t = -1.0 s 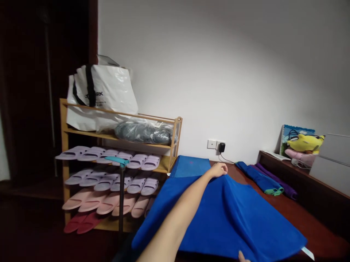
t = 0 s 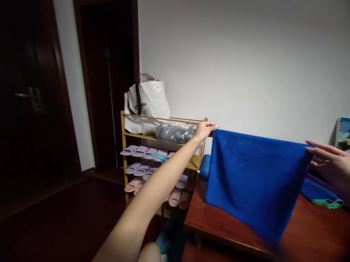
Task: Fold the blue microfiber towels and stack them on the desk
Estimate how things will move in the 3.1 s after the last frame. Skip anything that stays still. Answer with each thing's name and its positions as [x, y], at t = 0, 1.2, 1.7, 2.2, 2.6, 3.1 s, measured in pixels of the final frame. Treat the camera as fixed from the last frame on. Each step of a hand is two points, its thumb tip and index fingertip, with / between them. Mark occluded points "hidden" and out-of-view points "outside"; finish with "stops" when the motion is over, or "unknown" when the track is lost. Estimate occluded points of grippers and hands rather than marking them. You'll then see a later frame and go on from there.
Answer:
dark blue microfiber towel: [254, 180] [262, 179] [266, 178] [248, 201] [230, 202] [225, 201]
left hand: [220, 126]/[218, 126] [220, 136]/[220, 139] [214, 131]/[211, 137] [203, 147]/[198, 154] [204, 164]/[201, 168] [213, 170]/[213, 165]

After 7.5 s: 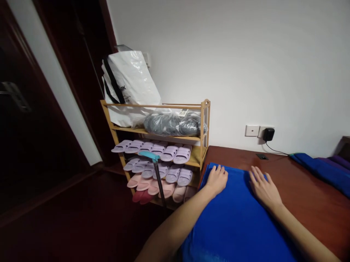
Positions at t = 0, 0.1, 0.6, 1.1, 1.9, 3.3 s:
dark blue microfiber towel: [238, 217] [236, 217] [241, 209] [241, 213] [233, 173] [232, 168]
light blue folded towel: hidden hidden outside outside [238, 202] [236, 190]
blue towel with green trim: [325, 173] [325, 173] [325, 173] [325, 173] [325, 173] [349, 190]
left hand: [228, 180]/[227, 174] [234, 197]/[233, 183] [238, 224]/[238, 202] [227, 254]/[230, 223] [226, 189]/[228, 177] [223, 176]/[224, 169]
right hand: [248, 186]/[249, 175] [245, 203]/[246, 185] [245, 225]/[242, 201] [270, 258]/[264, 225] [246, 190]/[245, 177] [349, 212]/outside

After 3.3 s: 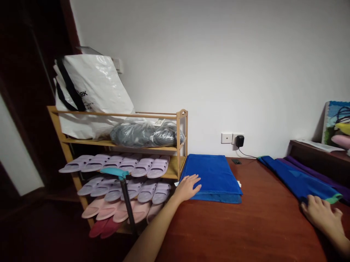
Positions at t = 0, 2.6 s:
blue towel with green trim: [295, 183] outside
left hand: [201, 185]/[201, 178] outside

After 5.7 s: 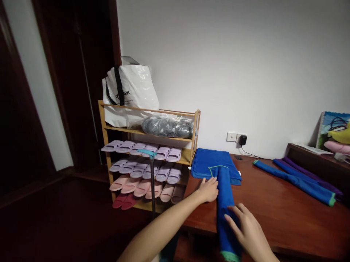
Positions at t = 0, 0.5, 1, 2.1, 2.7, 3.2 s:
blue towel with green trim: [226, 207] [229, 208] [229, 206] [233, 209] [242, 214] [245, 211]
left hand: [217, 190]/[219, 182] [220, 194]/[218, 185] [221, 198]/[219, 194] [219, 195]/[218, 194] [229, 194]/[233, 193] [241, 221]/[234, 217]
right hand: [227, 218]/[226, 210] [231, 208]/[239, 211] unknown

